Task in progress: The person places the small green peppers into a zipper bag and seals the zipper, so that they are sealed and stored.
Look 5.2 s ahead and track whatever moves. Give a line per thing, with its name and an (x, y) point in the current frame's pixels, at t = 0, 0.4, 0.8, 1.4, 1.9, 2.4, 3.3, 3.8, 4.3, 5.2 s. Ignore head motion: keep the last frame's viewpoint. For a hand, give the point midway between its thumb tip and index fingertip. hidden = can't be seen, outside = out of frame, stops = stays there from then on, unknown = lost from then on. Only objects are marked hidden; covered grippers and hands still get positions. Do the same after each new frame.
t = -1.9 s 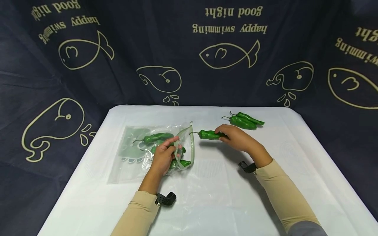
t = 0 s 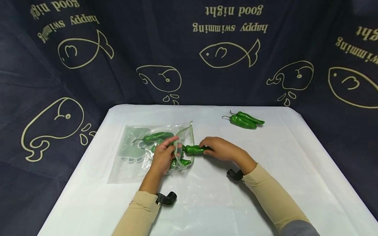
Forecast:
small green pepper: (197, 150) (194, 150) (191, 149) (190, 149) (190, 149) (190, 149) (188, 148) (186, 147) stops
right hand: (202, 152) (199, 152) (196, 151) (194, 151) (195, 151) (196, 150) (194, 149) (193, 150) (192, 151) (190, 152)

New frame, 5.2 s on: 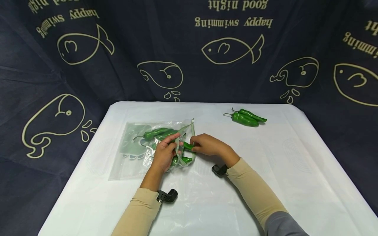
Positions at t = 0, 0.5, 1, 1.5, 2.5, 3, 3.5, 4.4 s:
small green pepper: (185, 145) (185, 145) (184, 145) (183, 144) (176, 141) (172, 136) stops
right hand: (191, 149) (190, 149) (191, 150) (191, 148) (188, 147) (196, 141) (209, 134) (236, 126)

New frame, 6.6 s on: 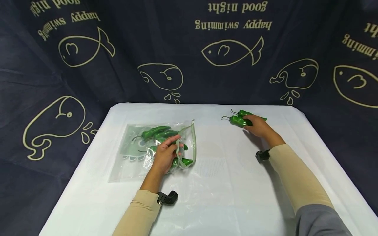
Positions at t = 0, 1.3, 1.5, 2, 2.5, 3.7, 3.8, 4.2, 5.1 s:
small green pepper: (242, 122) (236, 125) (235, 125) (229, 127) (224, 129) (212, 141) (211, 142) (208, 145) (201, 153)
right hand: (245, 122) (240, 126) (239, 127) (234, 129) (229, 132) (218, 143) (217, 144) (214, 147) (207, 154)

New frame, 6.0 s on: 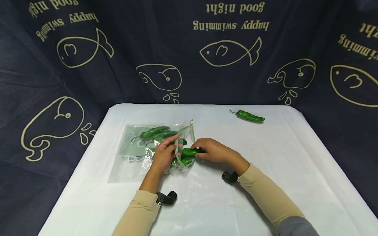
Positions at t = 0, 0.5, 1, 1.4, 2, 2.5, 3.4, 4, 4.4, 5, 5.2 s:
small green pepper: (191, 153) (189, 152) (188, 153) (187, 153) (185, 153) (184, 153) (184, 153) stops
right hand: (194, 154) (191, 154) (191, 153) (190, 153) (187, 151) (188, 154) (189, 153) (187, 155) stops

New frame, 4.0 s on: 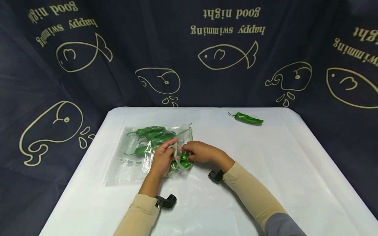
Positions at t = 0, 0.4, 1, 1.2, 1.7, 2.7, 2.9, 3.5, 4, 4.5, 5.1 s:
small green pepper: (249, 119) (249, 119) (249, 119) (249, 119) (249, 119) (248, 119) (248, 119) (248, 119) (247, 120) (246, 120) (240, 122)
right hand: (186, 157) (185, 158) (185, 159) (185, 159) (185, 157) (242, 121) (247, 120) (251, 120) (251, 121) (251, 121) (246, 125)

